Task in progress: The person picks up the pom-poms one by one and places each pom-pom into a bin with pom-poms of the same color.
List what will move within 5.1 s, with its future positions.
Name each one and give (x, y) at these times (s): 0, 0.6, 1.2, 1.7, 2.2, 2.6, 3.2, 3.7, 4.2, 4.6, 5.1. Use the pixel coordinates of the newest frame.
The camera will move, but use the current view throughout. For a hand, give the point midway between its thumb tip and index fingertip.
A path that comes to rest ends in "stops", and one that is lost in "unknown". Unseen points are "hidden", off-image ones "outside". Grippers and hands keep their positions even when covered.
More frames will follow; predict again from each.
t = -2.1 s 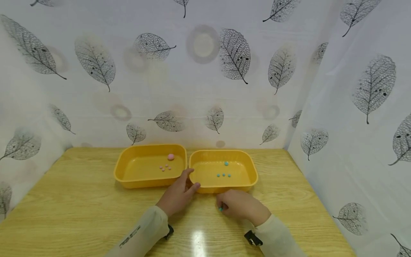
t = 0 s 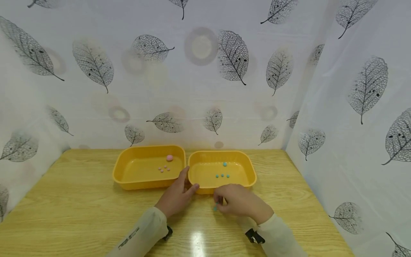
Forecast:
small blue pom-pom: hidden (231, 181) (236, 179) (236, 177) (237, 177) (237, 172) (235, 163) hidden hidden hidden (231, 175)
right hand: (217, 206) (232, 183) (236, 181) (235, 178) (236, 178) (236, 173) (235, 164) (234, 171) (229, 171) (226, 182) (224, 199)

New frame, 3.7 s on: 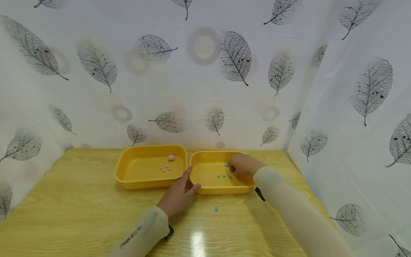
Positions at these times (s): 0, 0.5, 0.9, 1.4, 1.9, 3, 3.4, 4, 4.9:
right hand: (236, 171) (230, 172) (228, 182) (225, 200) (221, 208) (219, 216) (218, 216) (218, 216) (228, 182)

